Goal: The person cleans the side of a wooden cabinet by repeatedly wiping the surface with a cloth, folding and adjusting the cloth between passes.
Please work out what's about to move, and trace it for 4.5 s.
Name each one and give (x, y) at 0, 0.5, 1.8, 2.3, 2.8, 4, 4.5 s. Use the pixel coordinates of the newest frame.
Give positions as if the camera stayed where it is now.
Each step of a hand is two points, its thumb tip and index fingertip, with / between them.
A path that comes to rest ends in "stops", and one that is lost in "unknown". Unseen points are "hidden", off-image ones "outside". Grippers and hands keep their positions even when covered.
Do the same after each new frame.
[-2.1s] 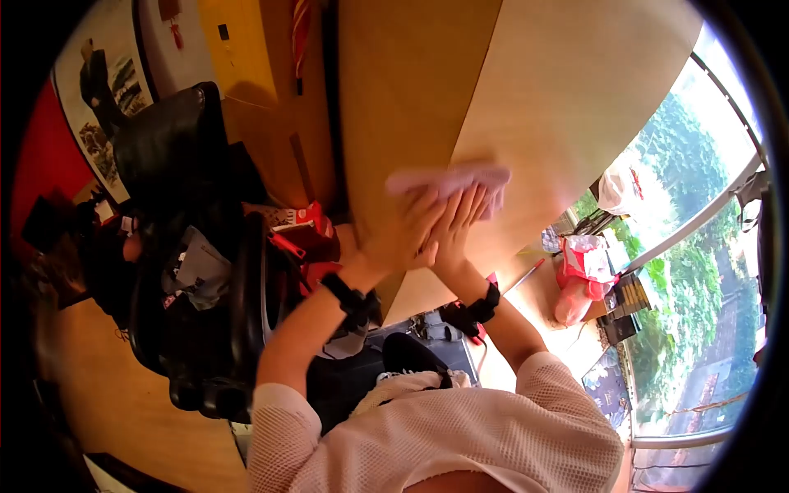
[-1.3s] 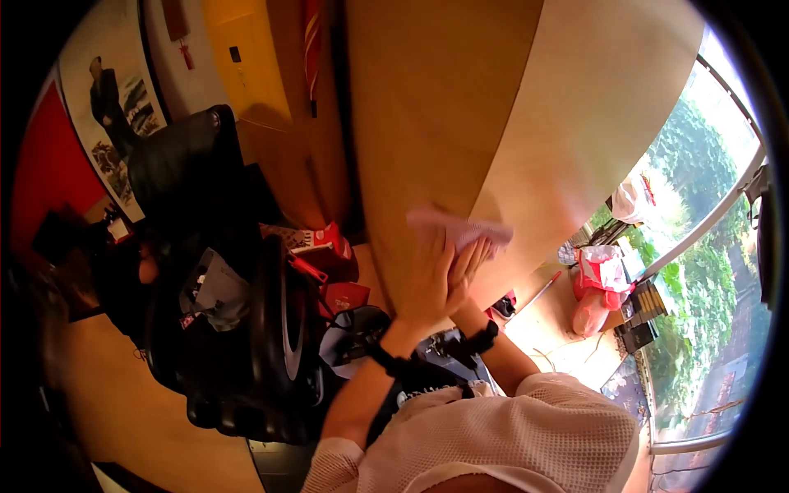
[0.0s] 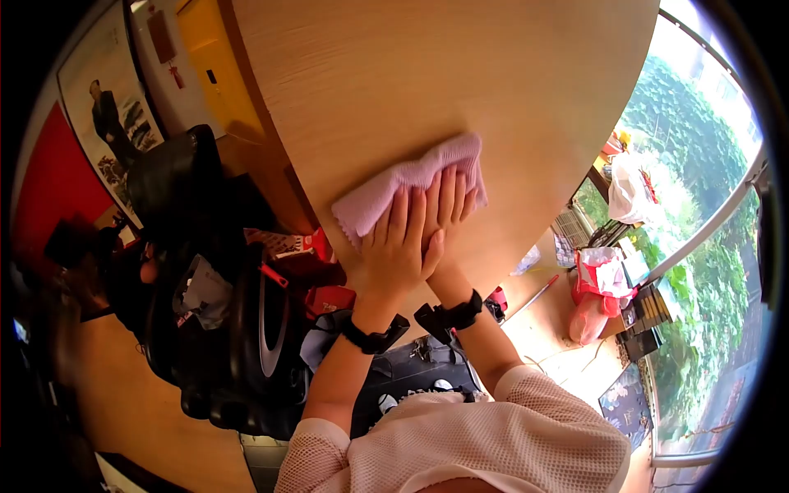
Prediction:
pink cleaning cloth: (411, 180) (428, 215) (582, 57) (547, 208) (612, 157) (492, 157) (476, 163)
left hand: (437, 238)/(415, 197) (436, 263)/(436, 225) (647, 87)/(641, 38) (549, 237)/(554, 209) (604, 157)/(605, 109) (500, 226)/(485, 181) (492, 229)/(473, 185)
right hand: (401, 211)/(432, 177) (412, 247)/(443, 215) (627, 55)/(638, 27) (537, 215)/(559, 198) (572, 114)/(603, 88) (472, 201)/(486, 167) (466, 205)/(475, 172)

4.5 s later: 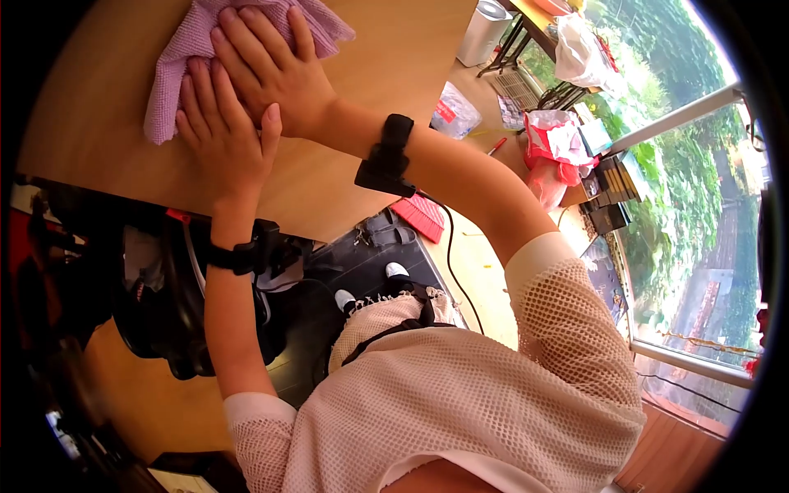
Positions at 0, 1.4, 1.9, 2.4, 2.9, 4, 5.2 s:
pink cleaning cloth: (216, 31) (198, 105) (196, 99) (270, 111) (151, 74) (170, 172) (230, 285)
left hand: (276, 101)/(218, 60) (473, 215)/(499, 225) (432, 218)/(451, 218) (318, 154)/(268, 129) (211, 132)/(149, 102) (199, 215)/(157, 181) (177, 264)/(163, 264)
right hand: (234, 85)/(217, 42) (215, 101)/(200, 58) (215, 105)/(203, 45) (276, 144)/(264, 116) (167, 131)/(154, 85) (202, 159)/(200, 127) (291, 250)/(300, 232)

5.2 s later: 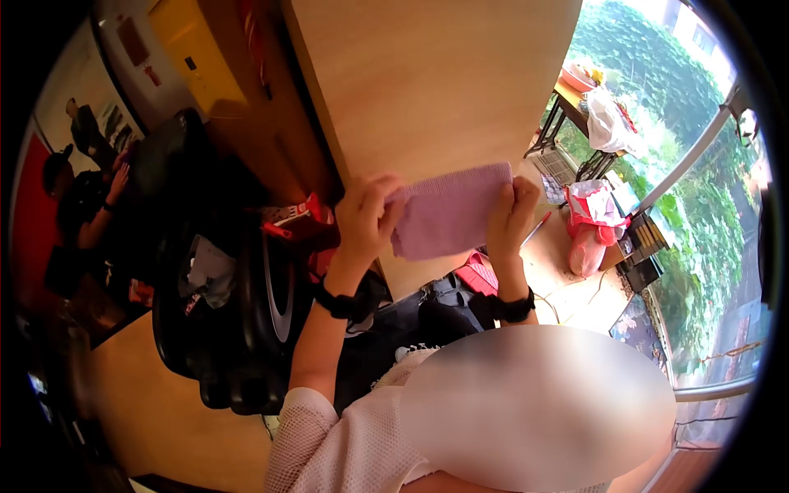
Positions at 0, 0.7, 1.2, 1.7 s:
pink cleaning cloth: (451, 211) (459, 232) (467, 200) (447, 154)
left hand: (400, 192)/(400, 182) (426, 226)/(421, 215) (436, 202)/(434, 192) (430, 167)/(419, 157)
right hand: (506, 186)/(510, 178) (494, 220)/(487, 213) (494, 179)/(491, 175) (477, 128)/(482, 130)

